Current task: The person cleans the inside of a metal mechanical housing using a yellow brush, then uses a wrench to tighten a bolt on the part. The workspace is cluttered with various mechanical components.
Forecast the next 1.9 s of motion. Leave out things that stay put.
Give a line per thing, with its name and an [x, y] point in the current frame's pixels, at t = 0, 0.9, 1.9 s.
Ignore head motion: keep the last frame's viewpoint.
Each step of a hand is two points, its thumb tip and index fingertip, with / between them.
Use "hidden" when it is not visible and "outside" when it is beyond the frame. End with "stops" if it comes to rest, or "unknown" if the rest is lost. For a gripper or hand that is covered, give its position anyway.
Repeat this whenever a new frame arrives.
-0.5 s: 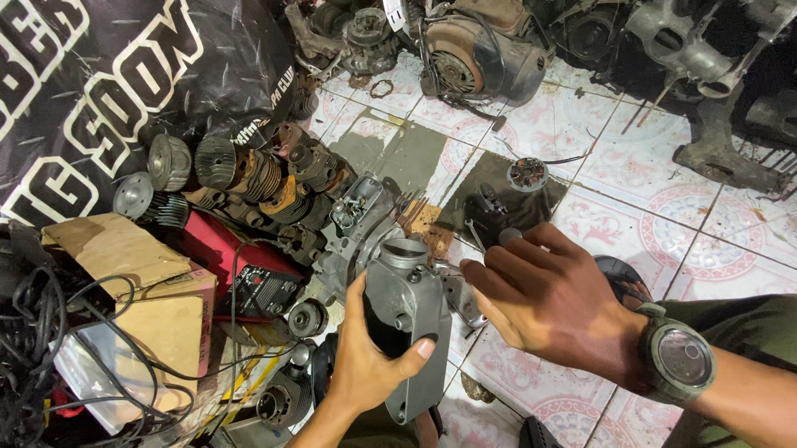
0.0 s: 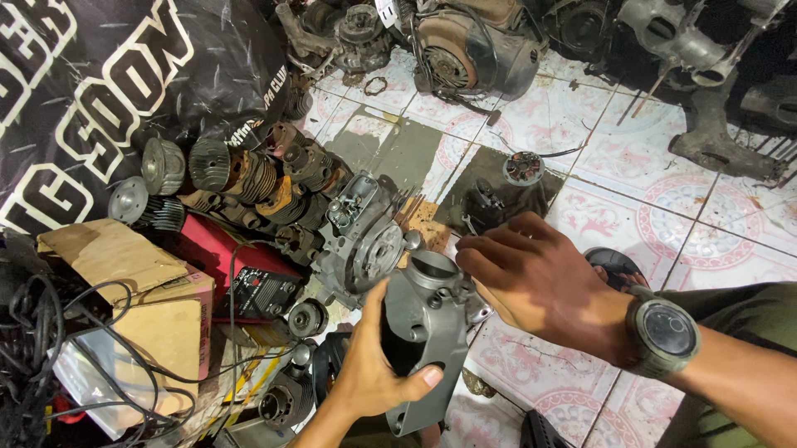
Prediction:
gray metal housing: [426, 333] [391, 312] [400, 309]
left hand: [434, 371]/[395, 282] [425, 341]/[348, 271] [442, 350]/[358, 275]
right hand: [491, 264]/[467, 261] [469, 282]/[468, 285] [463, 300]/[466, 292]

